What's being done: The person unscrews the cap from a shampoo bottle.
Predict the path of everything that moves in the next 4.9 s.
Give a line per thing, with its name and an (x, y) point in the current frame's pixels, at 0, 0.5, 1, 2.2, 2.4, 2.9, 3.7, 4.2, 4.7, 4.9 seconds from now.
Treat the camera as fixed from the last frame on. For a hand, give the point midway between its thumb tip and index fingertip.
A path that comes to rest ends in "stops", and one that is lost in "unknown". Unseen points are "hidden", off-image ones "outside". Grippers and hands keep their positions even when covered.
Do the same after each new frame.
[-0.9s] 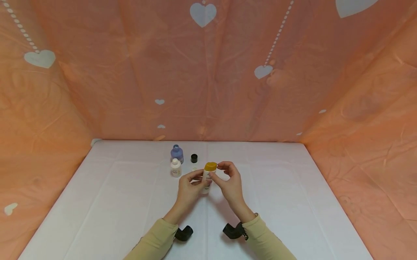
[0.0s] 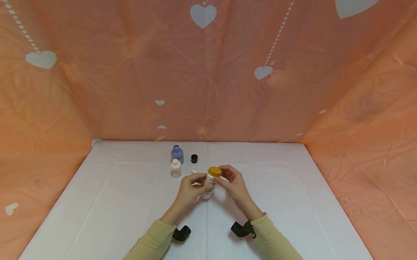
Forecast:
white shampoo bottle: (209, 186) (208, 186) (207, 183) (206, 185) (206, 185) (206, 186) (191, 186) (182, 182) (175, 182) (174, 182)
yellow bottle cap: (214, 171) (213, 171) (213, 168) (215, 171) (215, 172) (215, 170) (216, 175) (207, 183) (202, 186) (200, 187)
left hand: (209, 181) (207, 181) (206, 179) (207, 182) (207, 182) (206, 182) (190, 182) (180, 178) (173, 178) (172, 179)
right hand: (212, 174) (211, 173) (214, 170) (210, 171) (209, 172) (211, 170) (211, 175) (204, 182) (198, 187) (196, 188)

